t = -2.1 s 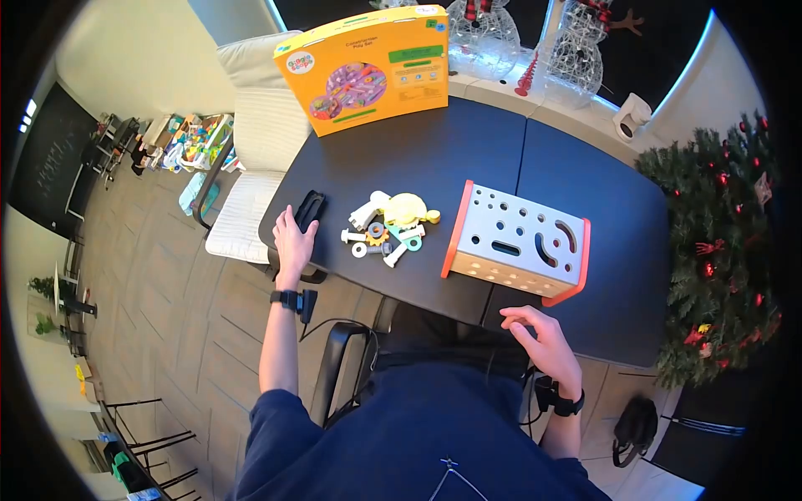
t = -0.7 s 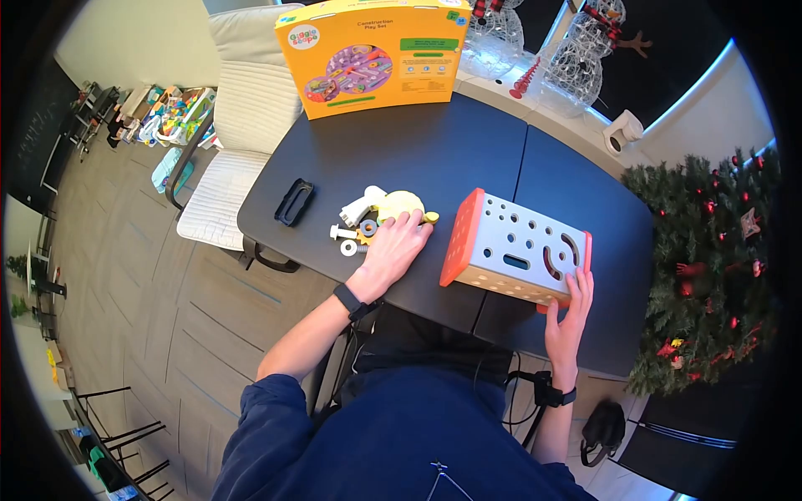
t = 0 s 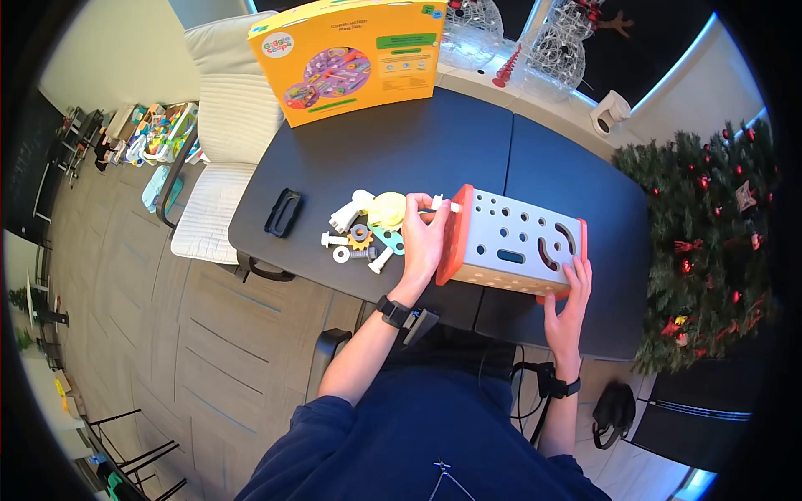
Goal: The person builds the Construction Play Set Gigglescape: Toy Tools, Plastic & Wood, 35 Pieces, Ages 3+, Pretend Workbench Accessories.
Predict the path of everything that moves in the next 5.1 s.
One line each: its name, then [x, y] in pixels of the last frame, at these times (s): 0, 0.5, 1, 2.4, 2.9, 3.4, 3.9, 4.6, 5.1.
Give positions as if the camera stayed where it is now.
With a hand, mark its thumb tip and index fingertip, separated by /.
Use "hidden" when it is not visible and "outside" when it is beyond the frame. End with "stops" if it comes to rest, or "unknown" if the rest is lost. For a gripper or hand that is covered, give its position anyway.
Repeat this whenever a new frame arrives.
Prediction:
white toy bolt: [445, 204] [455, 208] hidden [445, 264] stops
white toy nut: [341, 254] [341, 254] hidden [343, 253] [344, 256] [437, 250] [490, 284] [469, 264] [462, 266]
left hand: [449, 203]/[438, 204] [445, 183]/[460, 176] [443, 187]/[452, 179] [351, 258]/[343, 247] [346, 261]/[338, 250] [445, 263]/[443, 242] [487, 290]/[494, 276] [436, 263]/[429, 263] [434, 255]/[431, 261]
right hand: [553, 295]/[565, 263] [538, 299]/[542, 287] [581, 293]/[588, 273] [577, 243]/[575, 235] [579, 239]/[576, 232] [542, 280]/[538, 269] [496, 288]/[493, 278] [475, 269]/[480, 265] [466, 271]/[470, 265]

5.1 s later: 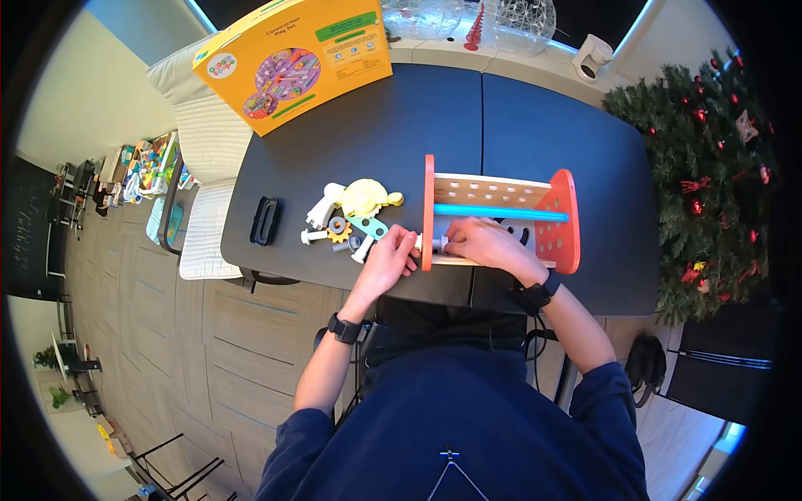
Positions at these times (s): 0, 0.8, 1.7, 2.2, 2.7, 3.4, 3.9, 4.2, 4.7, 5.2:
right hand: [447, 247]/[453, 240] [436, 245]/[434, 236] stops

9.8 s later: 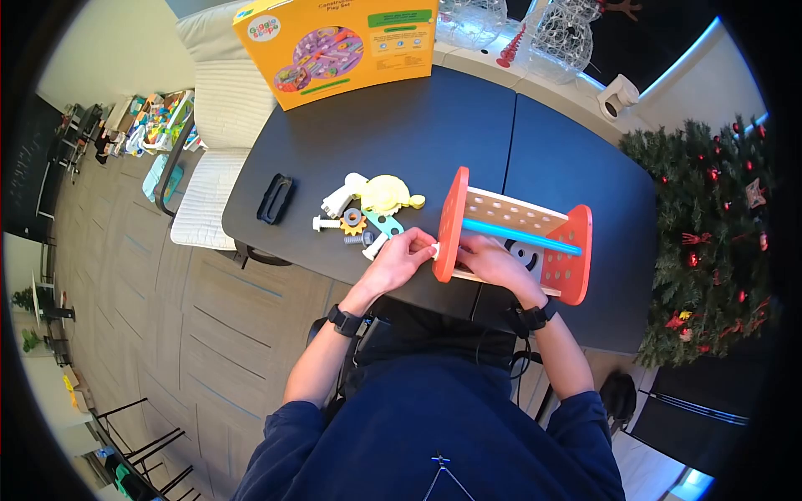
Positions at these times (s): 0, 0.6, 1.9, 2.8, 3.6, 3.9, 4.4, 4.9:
wooden toy toolbox with red ends: [513, 240] [514, 240] [527, 213] [510, 223] stops
white toy bolt: [436, 252] [435, 251] [447, 182] stops
white toy bolt: [375, 247] [375, 247] [375, 247] [379, 242] [404, 264] [408, 279] [411, 286] [373, 288]
left hand: [434, 248]/[432, 248] [433, 250]/[434, 244] [468, 223]/[462, 196] [377, 255]/[378, 246] [399, 283]/[390, 263] [342, 244]/[346, 235] [349, 235]/[346, 229] [359, 232]/[353, 223]
right hand: [454, 250]/[451, 244] [461, 251]/[460, 242] [606, 259]/[589, 251] [579, 310]/[586, 297] [398, 299]/[395, 280] [405, 299]/[401, 285] [409, 301]/[405, 287] [374, 299]/[366, 289]

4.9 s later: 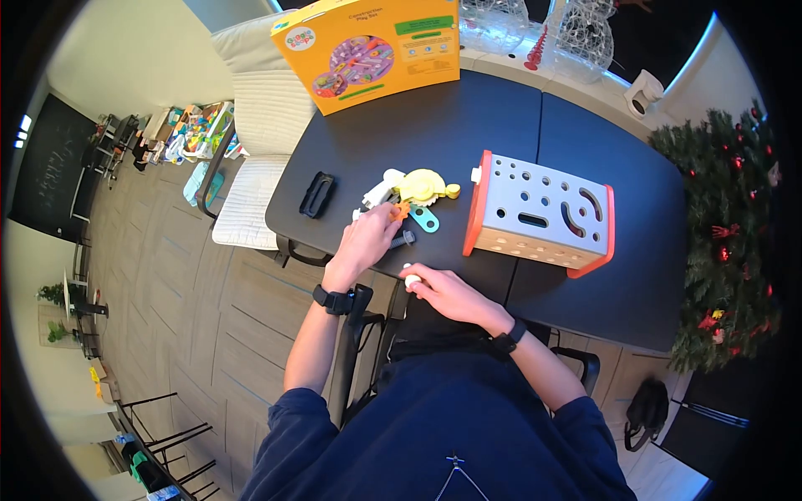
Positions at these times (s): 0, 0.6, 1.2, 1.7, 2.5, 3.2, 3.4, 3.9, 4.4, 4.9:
white toy bolt: [410, 277] [447, 258] [499, 279] [525, 262] [523, 257] stops
orange toy gear: [401, 210] [430, 240] [495, 269] [520, 270] [520, 264] [518, 251] stops
left hand: [396, 222]/[391, 214] [414, 236]/[417, 240] [483, 275]/[481, 260] [506, 281]/[515, 259] [520, 271]/[522, 221] [517, 258]/[522, 221] [516, 259]/[522, 221] [518, 259]/[523, 223] [522, 261]/[523, 222] [512, 253]/[523, 221]
right hand: [410, 284]/[402, 276] [453, 271]/[437, 260] [502, 289]/[507, 267] [518, 280]/[524, 263] [523, 275]/[524, 260] [522, 266]/[526, 245] [519, 268]/[528, 247] [522, 269]/[528, 244] [534, 268]/[527, 242] [524, 260]/[526, 245]

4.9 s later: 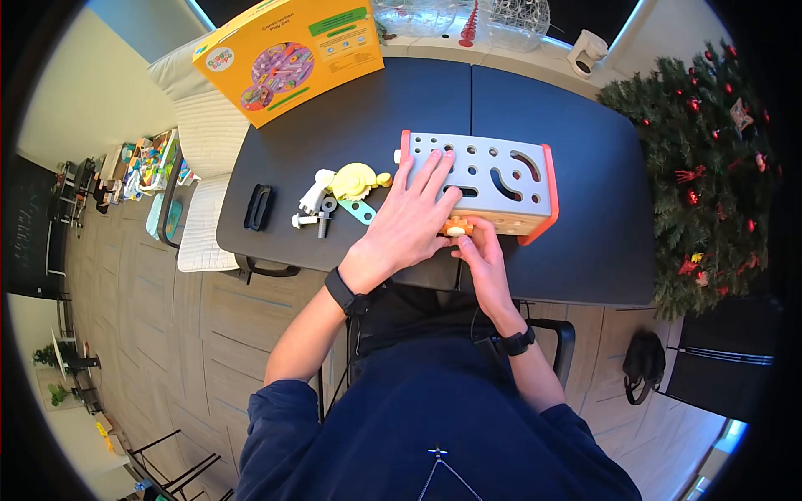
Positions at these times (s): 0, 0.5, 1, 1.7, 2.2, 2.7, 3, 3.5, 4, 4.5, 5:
white toy bolt: [455, 232] [457, 230] [456, 228] [458, 243] [419, 254] [349, 227] [349, 225] stops
orange toy gear: [456, 227] [458, 225] [460, 224] [461, 239] [426, 265] [351, 222] stops
left hand: [447, 231]/[450, 197] [449, 235]/[449, 197] [454, 231]/[450, 195] [459, 248]/[457, 204] [420, 278]/[416, 254] [351, 232]/[340, 218] [350, 232]/[339, 214] [327, 227]/[315, 209] [312, 228]/[300, 217] [327, 230]/[315, 216] [316, 239]/[311, 227]
right hand: [462, 236]/[463, 220] [460, 231]/[463, 219] [461, 230]/[459, 218] [460, 243]/[460, 230] [424, 277]/[429, 257] [399, 302]/[395, 286] [402, 300]/[398, 285] [410, 300]/[405, 287] [422, 295]/[418, 285] [425, 297]/[420, 288] [411, 287]/[407, 282]

